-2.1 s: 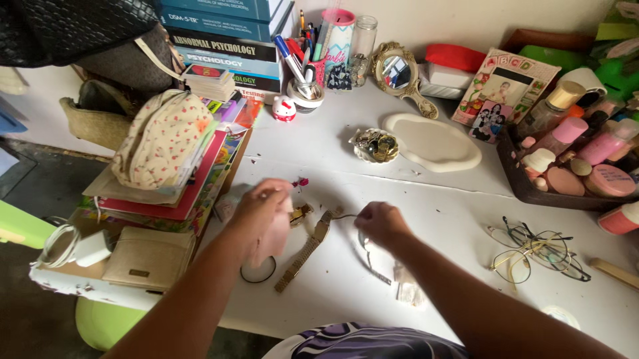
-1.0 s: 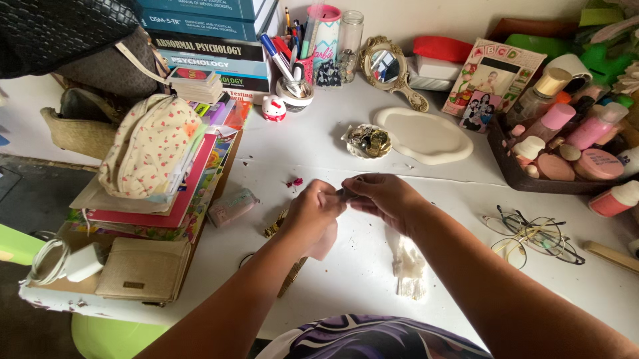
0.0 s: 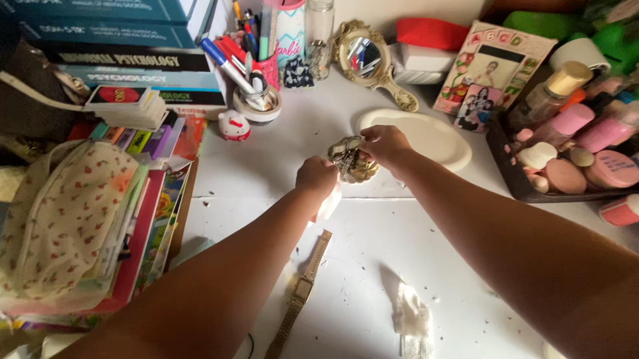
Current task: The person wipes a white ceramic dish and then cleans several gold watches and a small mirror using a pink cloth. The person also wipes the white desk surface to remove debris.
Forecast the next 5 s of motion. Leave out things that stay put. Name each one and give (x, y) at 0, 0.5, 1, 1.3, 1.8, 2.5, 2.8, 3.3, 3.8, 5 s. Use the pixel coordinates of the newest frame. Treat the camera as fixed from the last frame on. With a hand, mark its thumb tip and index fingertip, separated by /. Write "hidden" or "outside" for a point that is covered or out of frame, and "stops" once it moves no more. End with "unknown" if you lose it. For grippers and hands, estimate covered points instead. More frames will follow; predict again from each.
pink cloth: (329, 204) (229, 265) (232, 295) (233, 312) (297, 249) (319, 188) (307, 194) (323, 197) (328, 199) (343, 193)
silver wristwatch: (346, 150) (329, 158) (329, 158) (329, 158) (329, 158) hidden hidden hidden hidden hidden
square-faced gold watch with long band: (303, 289) (303, 289) (282, 288) (299, 246) (364, 215) (367, 177) (364, 141) (363, 130) (386, 120) (362, 139)
round-faced gold watch: (245, 282) (245, 282) (262, 265) (251, 253) (310, 197) (334, 141) (325, 144) hidden hidden hidden
left hand: (333, 168)/(331, 170) (235, 215)/(241, 219) (256, 286)/(244, 260) (247, 262)/(242, 271) (306, 208)/(311, 208) (323, 151)/(314, 139) (322, 149)/(301, 141) (359, 154)/(351, 144) (351, 158)/(348, 159) (341, 155)/(348, 145)
right hand: (362, 143)/(361, 135) (297, 220)/(292, 210) (293, 317)/(290, 294) (306, 274)/(304, 263) (359, 219)/(354, 192) (373, 161)/(373, 142) (366, 144)/(369, 121) (367, 139)/(370, 117) (378, 142)/(399, 102) (380, 130)/(373, 138)

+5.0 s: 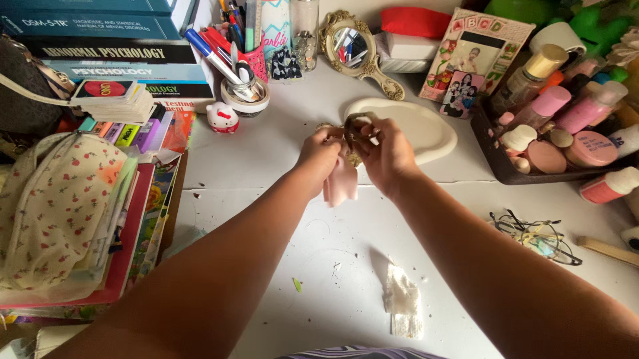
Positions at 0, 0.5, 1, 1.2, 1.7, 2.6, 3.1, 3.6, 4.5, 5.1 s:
pink cloth: (340, 182) (329, 179) (315, 185) (311, 184) (296, 164) (302, 146) (316, 180) (322, 300) (170, 308) (164, 281)
square-faced gold watch with long band: (357, 131) (345, 145) (338, 148) (337, 152) (316, 128) hidden hidden hidden hidden hidden
round-faced gold watch: hidden hidden (325, 132) (323, 135) (300, 118) hidden hidden hidden hidden hidden
shell-shaped jewelry dish: (347, 146) (340, 144) (341, 146) (340, 150) (317, 127) (298, 95) (291, 89) stops
pink and teal wipes packet: (185, 238) (185, 238) (185, 238) (185, 238) (185, 238) (185, 238) (185, 238) (185, 238) (234, 238) (224, 207)
white wet wipe: (402, 300) (402, 300) (402, 300) (402, 300) (402, 300) (402, 300) (402, 300) (402, 300) (402, 300) (349, 259)
left hand: (338, 146)/(344, 136) (333, 137)/(329, 136) (328, 143)/(314, 129) (328, 147)/(307, 137) (306, 130)/(292, 130) (288, 110)/(278, 109) (297, 132)/(303, 145) (281, 261)/(304, 258) (166, 266)/(182, 252) (185, 253)/(167, 233)
right hand: (375, 120)/(368, 128) (345, 155)/(340, 146) (349, 162)/(368, 149) (350, 163)/(357, 154) (331, 137)/(335, 132) (311, 108)/(320, 99) (319, 128)/(311, 133) (305, 280)/(294, 263) (231, 289)/(239, 266) (332, 265)/(332, 251)

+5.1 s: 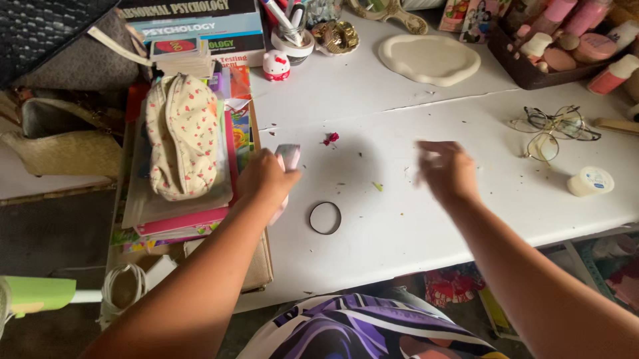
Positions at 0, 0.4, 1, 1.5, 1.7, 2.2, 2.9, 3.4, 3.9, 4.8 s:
pink cloth: (280, 202) (285, 205) (345, 196) (287, 201) (272, 188) (277, 183) (298, 184) (309, 180) (301, 170) (329, 178)
pink and teal wipes packet: (288, 160) (290, 157) (362, 129) (298, 146) (269, 132) (272, 135) (294, 140) (306, 137) (284, 128) (322, 130)
white wet wipe: (425, 165) (355, 211) (396, 146) (352, 181) (355, 166) (363, 136) (400, 122) (421, 114) (289, 115) (492, 130)
black hair tie: (324, 217) (347, 211) (388, 149) hidden hidden hidden hidden hidden hidden hidden
small magenta dried flower: (330, 138) (330, 138) (330, 138) (330, 138) (330, 138) (330, 138) (330, 138) (440, 113) (473, 140) (473, 140)
left hand: (297, 174)/(273, 165) (300, 171)/(273, 169) (354, 146)/(369, 143) (297, 155)/(295, 166) (272, 143)/(266, 156) (280, 144)/(274, 156) (301, 147)/(295, 160) (314, 147)/(308, 159) (298, 134)/(289, 142) (334, 141)/(323, 147)
right hand: (423, 161)/(418, 154) (353, 198)/(354, 190) (392, 142)/(389, 138) (351, 166)/(352, 161) (288, 199)/(279, 189) (367, 136)/(358, 123) (339, 150)/(341, 125) (396, 125)/(415, 110) (300, 138)/(296, 114) (503, 135)/(500, 132)

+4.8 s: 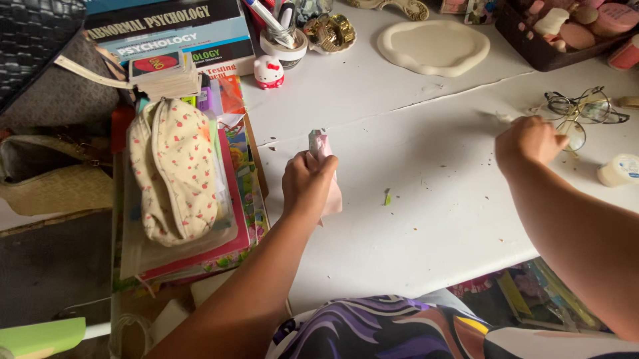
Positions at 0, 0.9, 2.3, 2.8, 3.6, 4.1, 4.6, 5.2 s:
pink cloth: (332, 197) (401, 213) (491, 144) (485, 139) (468, 172) (353, 179) (257, 195) (271, 198)
pink and teal wipes packet: (319, 146) (419, 164) (527, 172) (527, 172) (450, 143) (388, 120) (248, 135) (262, 144)
white wet wipe: (502, 120) (518, 138) (530, 157) (532, 155) (484, 145) (461, 98) (340, 116) (410, 144)
left hand: (334, 159)/(322, 162) (421, 181)/(399, 176) (510, 101)/(495, 108) (480, 110)/(476, 111) (468, 185)/(455, 160) (363, 144)/(335, 140) (266, 156)/(240, 155) (280, 165)/(262, 156)
right hand: (516, 127)/(512, 123) (543, 144)/(540, 135) (557, 153)/(545, 148) (558, 149)/(541, 143) (505, 150)/(494, 146) (456, 107)/(450, 105) (361, 114)/(352, 111) (403, 162)/(393, 159)

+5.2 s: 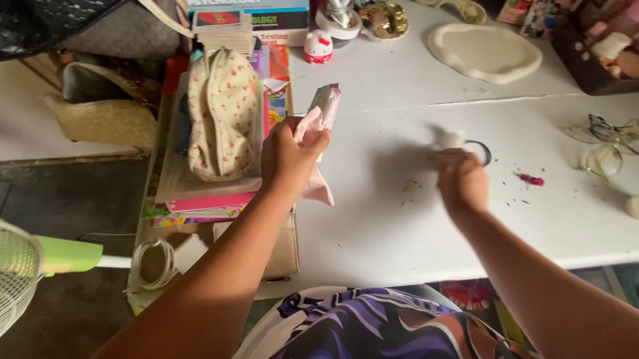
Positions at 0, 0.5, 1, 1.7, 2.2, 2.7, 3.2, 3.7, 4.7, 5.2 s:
pink cloth: (313, 165) (339, 172) (369, 186) (364, 188) (344, 174) (384, 168) (396, 166) (443, 175) (376, 157) (464, 179)
pink and teal wipes packet: (324, 105) (363, 115) (413, 124) (409, 138) (381, 124) (426, 119) (446, 126) (510, 135) (417, 113) (529, 149)
white wet wipe: (450, 141) (382, 182) (352, 250) (395, 245) (451, 146) (516, 199) (463, 178) (598, 253) (482, 149) (579, 193)
black hair tie: (475, 154) (475, 154) (475, 154) (475, 154) (475, 154) (475, 154) (475, 154) (475, 154) (475, 154) (616, 249)
left hand: (328, 134)/(311, 124) (360, 139)/(342, 130) (392, 146)/(373, 134) (383, 156)/(358, 148) (368, 147)/(347, 136) (409, 144)/(389, 135) (422, 151)/(401, 141) (473, 156)/(450, 146) (398, 140)/(378, 131) (493, 170)/(467, 161)
right hand: (440, 157)/(430, 153) (389, 218)/(384, 208) (380, 280)/(370, 272) (387, 246)/(378, 237) (434, 168)/(432, 164) (502, 190)/(503, 189) (444, 202)/(438, 194) (599, 247)/(598, 238) (434, 154)/(443, 128) (565, 221)/(575, 190)

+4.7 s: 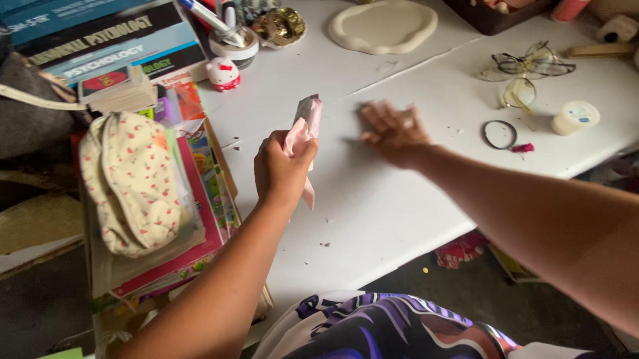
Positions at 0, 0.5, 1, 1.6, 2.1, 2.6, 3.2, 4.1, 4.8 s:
pink cloth: (302, 165) (390, 158) (383, 156) (306, 151) (322, 146) (308, 147) (394, 163) (343, 141) (246, 158)
pink and teal wipes packet: (310, 116) (412, 118) (400, 109) (306, 101) (330, 103) (314, 104) (421, 134) (360, 99) (245, 108)
white wet wipe: (405, 121) (505, 133) (431, 154) (333, 183) (563, 209) (328, 169) (577, 212) hidden (290, 165)
black hair tie: (499, 134) (549, 175) hidden hidden (461, 286) stops
left hand: (314, 143)/(296, 139) (411, 142)/(388, 139) (399, 135)/(380, 136) (317, 130)/(299, 127) (336, 130)/(322, 129) (323, 131)/(305, 129) (413, 160)/(392, 153) (362, 126)/(343, 129) (257, 136)/(239, 134)
right hand: (364, 140)/(366, 111) (501, 163)/(501, 131) (535, 171)/(532, 138) (330, 230)/(317, 198) (582, 176)/(597, 168) (324, 201)/(315, 179) (591, 182)/(605, 168) (557, 168)/(558, 147) (291, 218)/(270, 189)

